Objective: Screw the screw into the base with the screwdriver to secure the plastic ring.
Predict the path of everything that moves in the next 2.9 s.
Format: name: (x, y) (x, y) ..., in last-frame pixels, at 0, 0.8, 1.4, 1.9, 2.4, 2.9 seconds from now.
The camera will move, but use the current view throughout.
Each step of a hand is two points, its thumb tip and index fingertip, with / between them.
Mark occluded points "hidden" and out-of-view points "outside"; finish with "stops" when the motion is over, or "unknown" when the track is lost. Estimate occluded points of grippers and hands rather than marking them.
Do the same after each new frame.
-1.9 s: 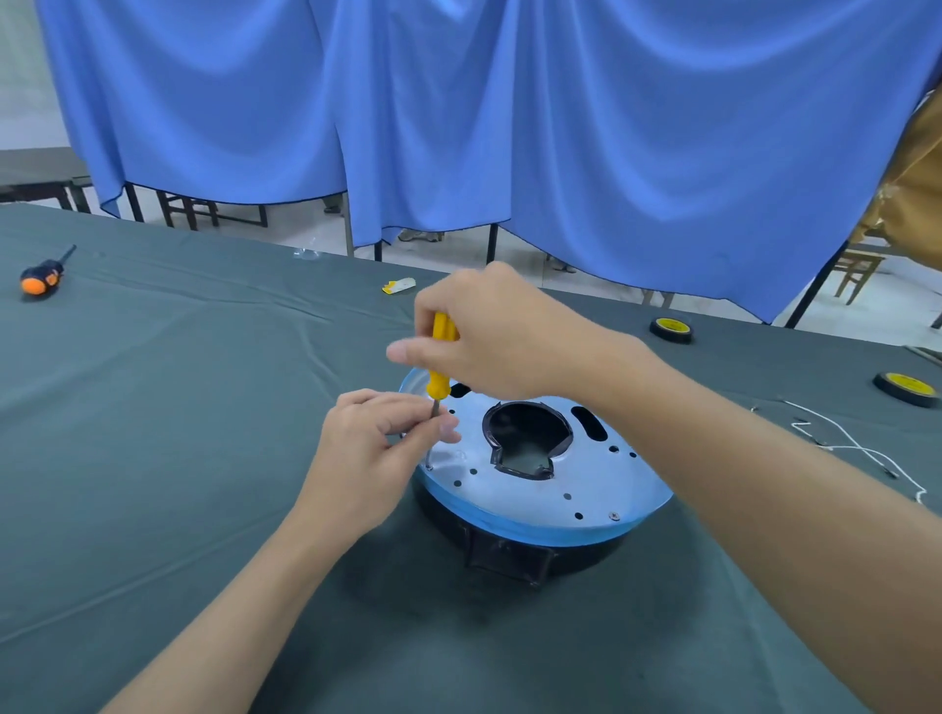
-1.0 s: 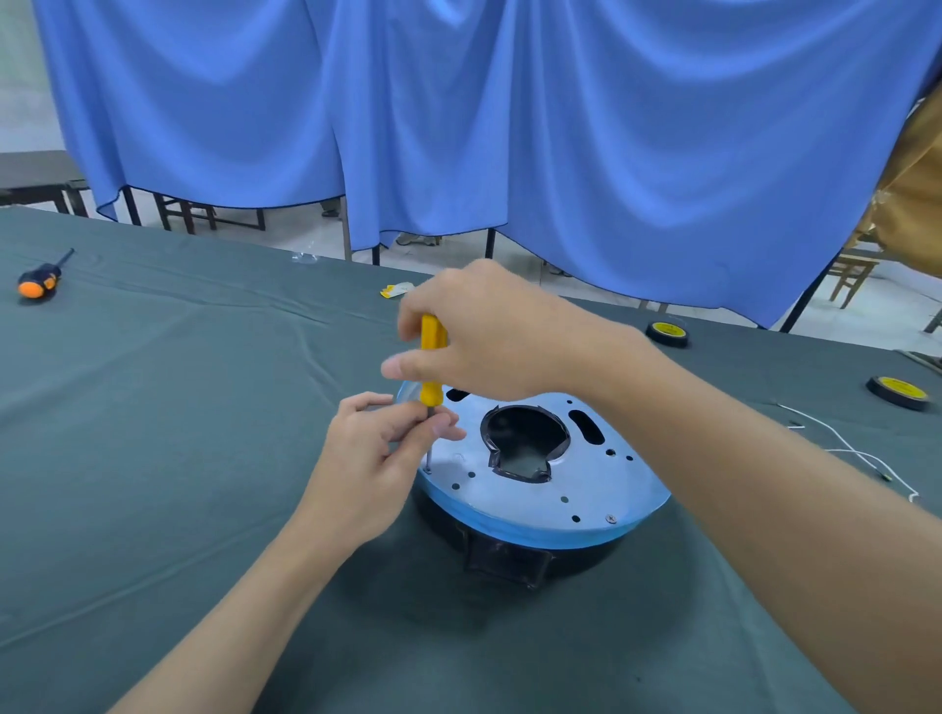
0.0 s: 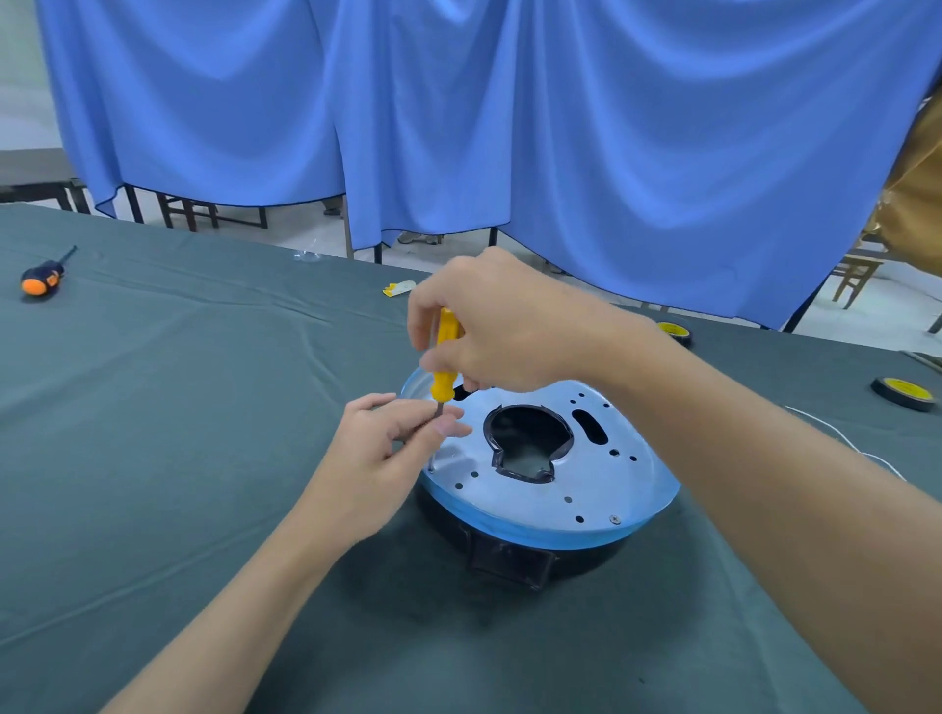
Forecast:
yellow-handled screwdriver: (443, 381) (440, 384) (444, 387) (447, 390) (445, 372) (424, 376)
left hand: (447, 416)/(463, 426) (439, 409)/(464, 417) (454, 423)/(458, 433) (453, 422)/(455, 436) (370, 369)/(392, 358) (421, 381)/(440, 378)
right hand: (420, 352)/(427, 350) (413, 364)/(431, 360) (403, 353)/(449, 361) (405, 349)/(444, 363) (430, 395)/(435, 391) (419, 379)/(438, 396)

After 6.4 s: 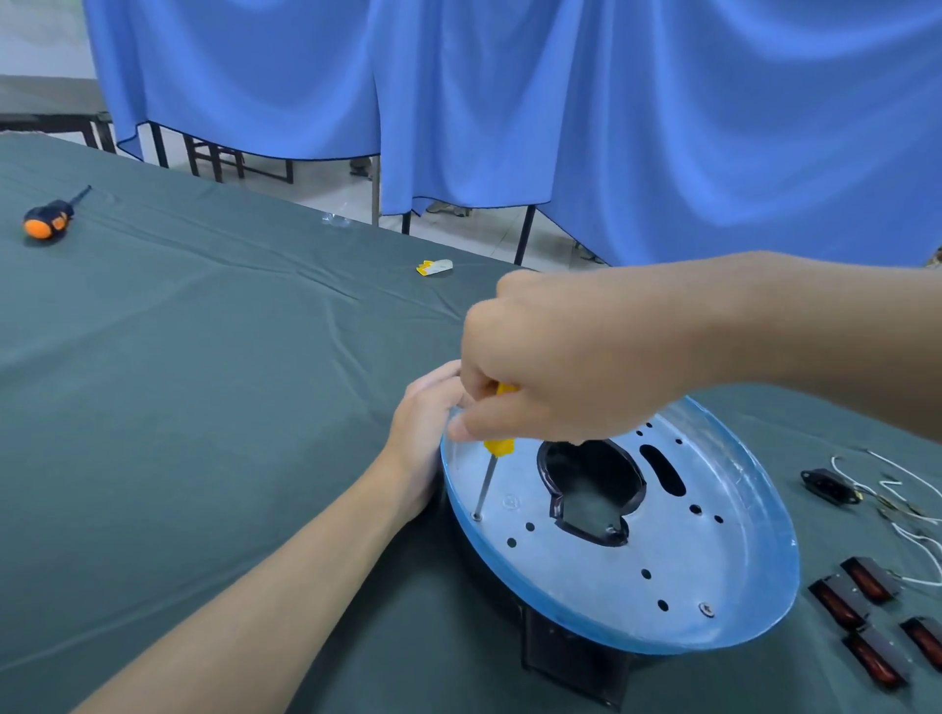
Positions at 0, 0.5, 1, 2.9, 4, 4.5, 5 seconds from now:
yellow-handled screwdriver: (500, 440) (505, 414) (509, 417) (519, 443) hidden hidden (504, 464)
right hand: (455, 426)/(495, 402) (469, 411)/(464, 384) (479, 430)/(497, 402) (474, 397)/(526, 396) unknown

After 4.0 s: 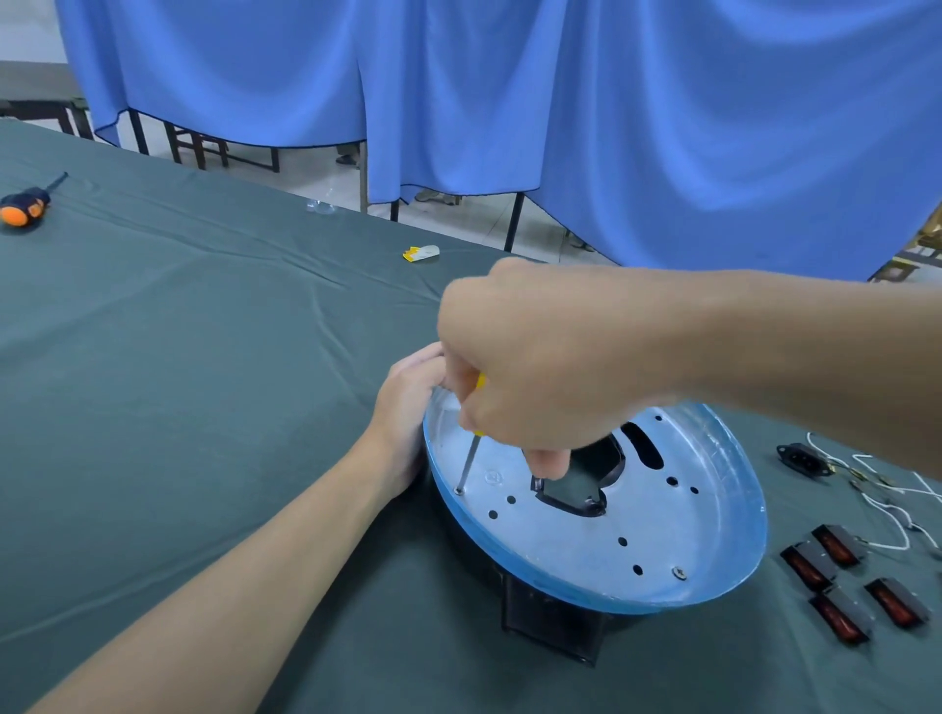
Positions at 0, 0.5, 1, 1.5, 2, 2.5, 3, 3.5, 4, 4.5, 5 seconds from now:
yellow-handled screwdriver: hidden hidden (483, 437) (575, 382) (516, 359) (528, 351) (530, 352) (543, 354) (654, 366) (682, 390) (727, 394)
round blue base with black plastic ring: hidden (589, 486) (589, 488) (578, 473) (576, 492) (595, 489) (595, 488) (600, 482) (585, 472) (577, 481) (580, 467)

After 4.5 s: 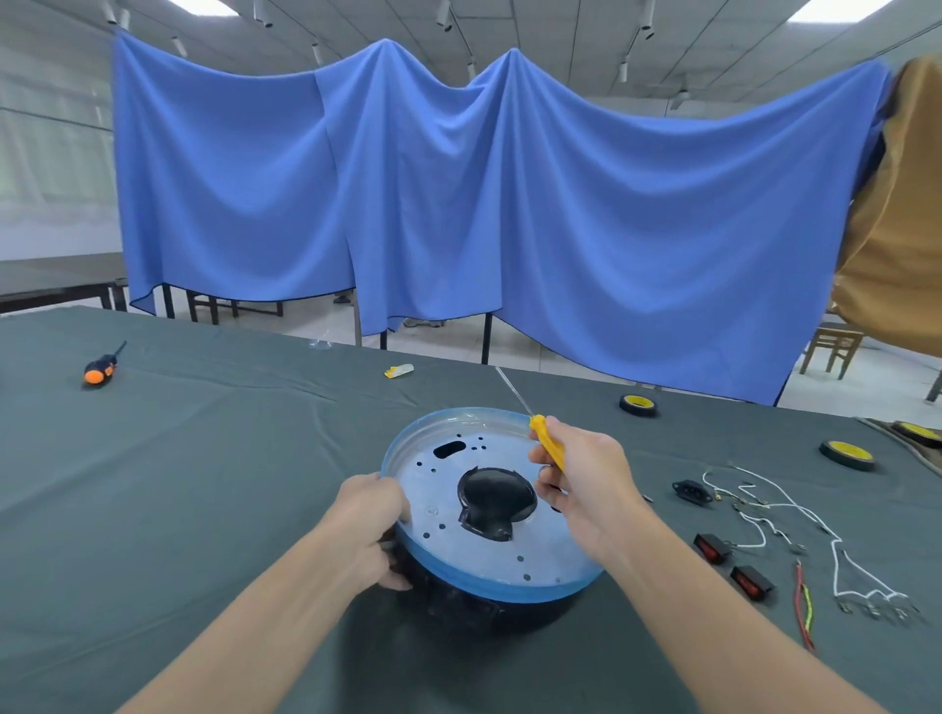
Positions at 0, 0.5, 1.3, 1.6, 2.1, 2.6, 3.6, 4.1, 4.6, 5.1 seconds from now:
yellow-handled screwdriver: (543, 433) (564, 431) (601, 443) (596, 477) (553, 494) (561, 500) (576, 520) (579, 536) stops
round blue base with black plastic ring: (496, 508) (474, 481) (412, 398) (423, 445) (426, 460) (424, 461) (418, 463) (414, 458) (409, 455) (406, 457)
small metal nut: hidden hidden hidden hidden (603, 494) hidden hidden hidden hidden (468, 457)
left hand: (396, 527)/(413, 497) (406, 414)/(392, 422) (443, 428)/(454, 365) (444, 489)/(473, 436) (474, 513)/(471, 478) (515, 463)/(484, 456) (486, 464)/(470, 457) (477, 458)/(443, 485) (462, 463)/(447, 453) (459, 465)/(451, 455)
right hand: (540, 421)/(525, 432) (555, 417)/(537, 429) (588, 439)/(572, 443) (594, 481)/(578, 485) (546, 521)/(557, 529) (559, 530)/(570, 531) (570, 507)/(585, 524) (612, 496)/(603, 501) (577, 472)/(566, 474) (478, 456)/(468, 452)

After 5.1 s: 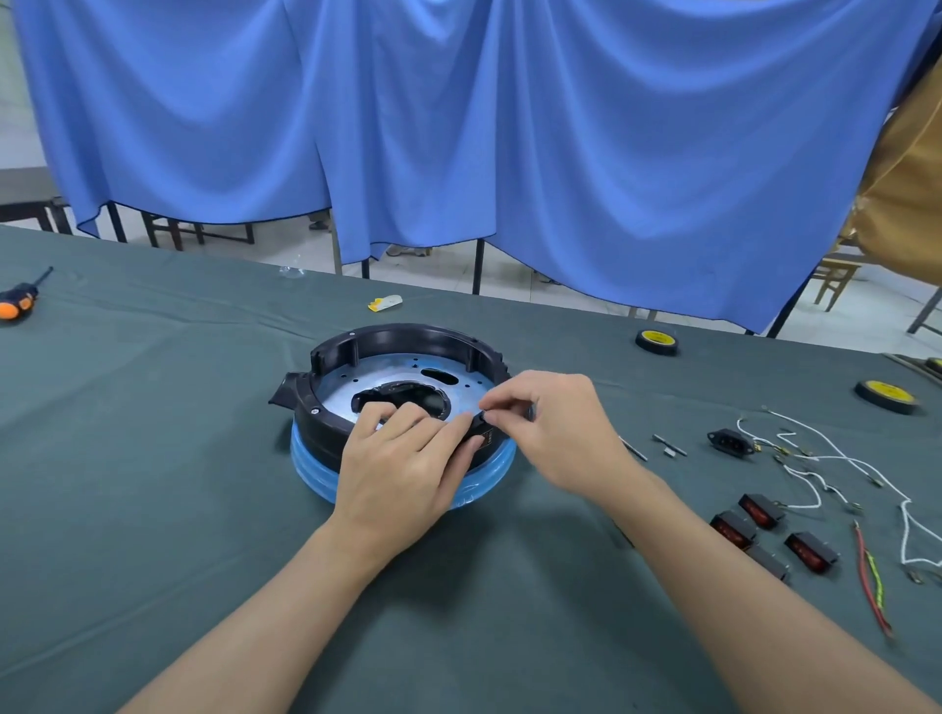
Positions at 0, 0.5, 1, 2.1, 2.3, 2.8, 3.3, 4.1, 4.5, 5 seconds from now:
round blue base with black plastic ring: (400, 414) (399, 414) (400, 416) (405, 416) (407, 417) (404, 424) (404, 422) (399, 416) (405, 417) (418, 407)
left hand: (469, 423)/(457, 409) (468, 421)/(459, 409) (467, 422)/(457, 411) (471, 437)/(470, 411) (477, 442)/(463, 415) (474, 489)/(454, 424) (462, 430)/(458, 419) (441, 519)/(468, 420) (435, 496)/(462, 410) (490, 480)/(478, 370)
right hand: (491, 410)/(478, 406) (489, 409)/(472, 408) (486, 411)/(473, 412) (515, 437)/(513, 415) (523, 434)/(524, 422) (531, 441)/(538, 434) (514, 453)/(513, 430) (502, 450)/(495, 435) (506, 438)/(505, 434) (501, 457)/(479, 438)

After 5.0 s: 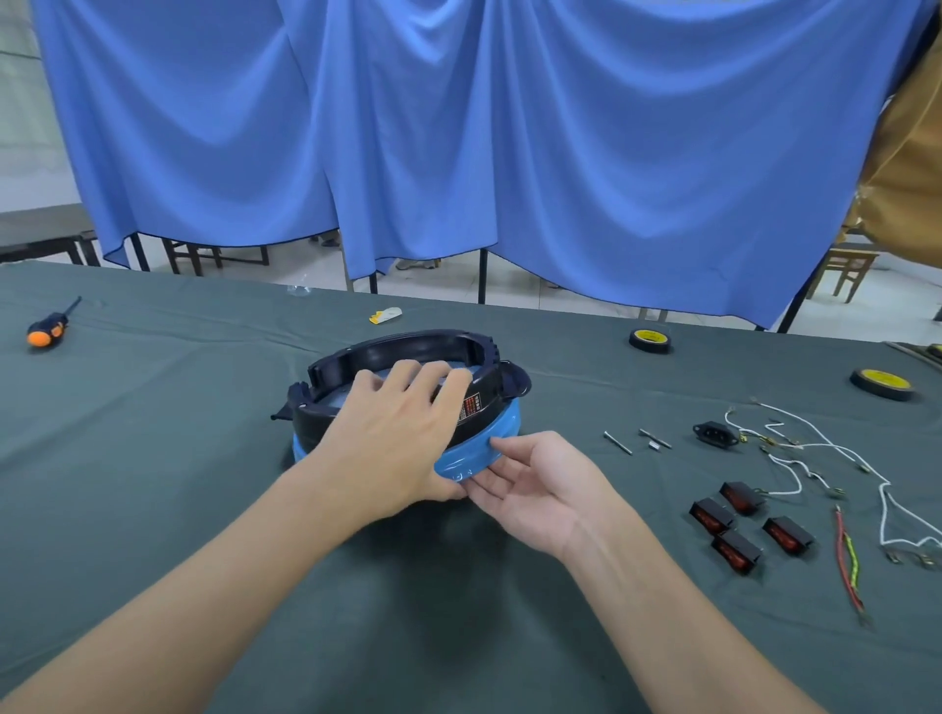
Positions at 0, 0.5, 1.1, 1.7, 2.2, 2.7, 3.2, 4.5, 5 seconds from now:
round blue base with black plastic ring: (403, 409) (409, 397) (454, 346) (461, 420) (460, 426) (467, 428) (463, 433) (467, 437) (469, 439)
long silver screw: (618, 443) (618, 443) (618, 443) (618, 443) (546, 421) (465, 396) (375, 368) hidden hidden
left hand: (472, 475)/(458, 373) (457, 473)/(439, 370) (410, 264)/(392, 274) (372, 368)/(371, 392) (364, 367)/(395, 394) (346, 369)/(388, 407) (348, 367)/(390, 412) (349, 373)/(388, 408) (358, 383)/(387, 422)
right hand: (483, 453)/(462, 437) (489, 421)/(467, 412) (446, 262)/(415, 277) (619, 401)/(604, 404) (619, 428)/(600, 424) (493, 321)/(479, 316) (389, 346)/(380, 356) (367, 387)/(356, 401) (365, 392)/(355, 399)

